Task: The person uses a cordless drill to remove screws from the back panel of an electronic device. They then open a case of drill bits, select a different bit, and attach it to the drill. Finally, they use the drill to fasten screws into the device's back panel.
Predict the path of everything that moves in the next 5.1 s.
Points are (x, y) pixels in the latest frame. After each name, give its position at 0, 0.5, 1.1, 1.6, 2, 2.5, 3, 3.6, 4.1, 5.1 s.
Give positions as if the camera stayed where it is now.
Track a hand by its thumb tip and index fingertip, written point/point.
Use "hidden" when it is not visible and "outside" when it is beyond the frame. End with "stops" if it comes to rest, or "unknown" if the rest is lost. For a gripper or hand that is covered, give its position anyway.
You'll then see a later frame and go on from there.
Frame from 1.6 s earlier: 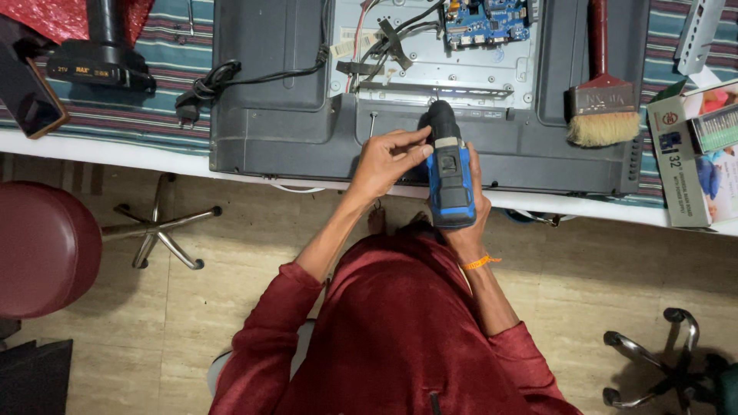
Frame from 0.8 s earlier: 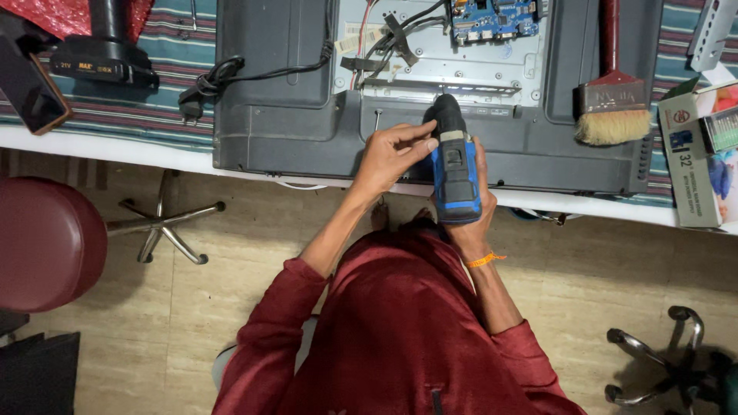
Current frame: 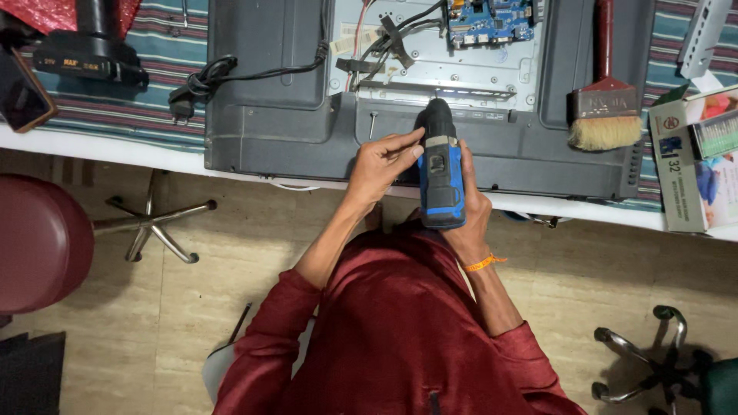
right hand: (426, 195)/(469, 142) (435, 187)/(466, 138) (435, 188)/(462, 139) (434, 190)/(462, 140) (434, 189)/(460, 140) (440, 184)/(458, 134) stops

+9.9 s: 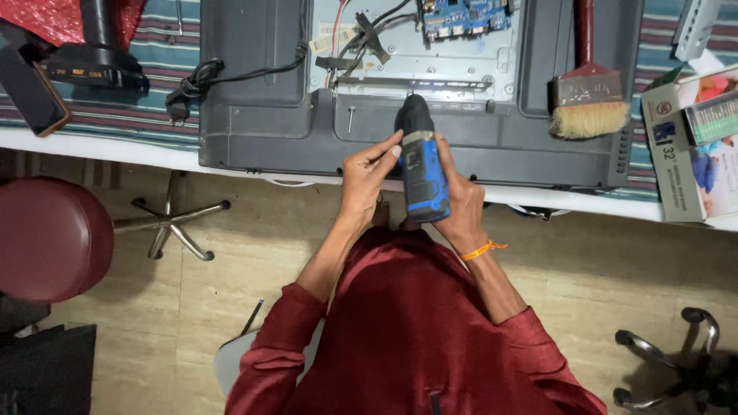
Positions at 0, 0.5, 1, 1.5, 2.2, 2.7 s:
left hand: (399, 148)/(400, 131) (403, 142)/(406, 124) (405, 146)/(407, 123) (404, 141)/(406, 120) (408, 146)/(402, 117) (406, 150)/(396, 114)

